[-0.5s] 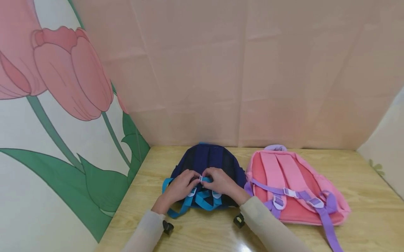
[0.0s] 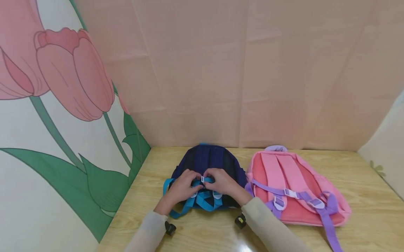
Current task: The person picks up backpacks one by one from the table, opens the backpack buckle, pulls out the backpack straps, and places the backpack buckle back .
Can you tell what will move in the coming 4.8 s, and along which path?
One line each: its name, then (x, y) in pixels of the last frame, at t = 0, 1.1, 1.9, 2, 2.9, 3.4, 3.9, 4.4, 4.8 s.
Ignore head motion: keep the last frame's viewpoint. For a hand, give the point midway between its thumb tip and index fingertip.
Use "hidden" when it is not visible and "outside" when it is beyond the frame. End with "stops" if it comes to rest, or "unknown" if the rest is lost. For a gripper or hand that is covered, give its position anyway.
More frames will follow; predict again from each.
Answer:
right hand: (211, 182) (216, 182) (218, 182) (218, 182) (220, 182) (221, 181) (223, 182) stops

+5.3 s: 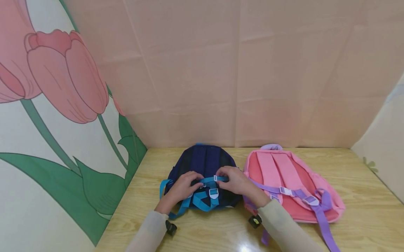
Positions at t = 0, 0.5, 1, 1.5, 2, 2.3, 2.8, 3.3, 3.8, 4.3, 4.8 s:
left hand: (211, 182) (211, 182) (211, 182) (211, 183) (211, 183) (212, 183) (212, 184) (213, 184) (212, 184) (213, 183) (226, 175)
right hand: (224, 180) (227, 180) (230, 180) (233, 180) (236, 181) (237, 181) (239, 182) (240, 183) (241, 183) (241, 184) (253, 178)

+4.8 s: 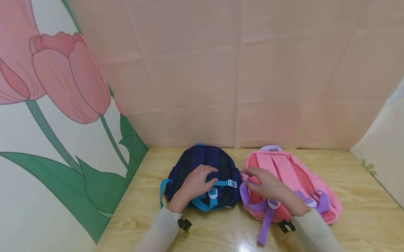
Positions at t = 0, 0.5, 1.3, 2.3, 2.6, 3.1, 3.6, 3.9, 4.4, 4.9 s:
left hand: (225, 176) (242, 175) (273, 186) (290, 194) (289, 194) (288, 192) stops
right hand: (252, 179) (269, 179) (289, 187) (296, 194) (295, 195) (294, 193) (295, 192) stops

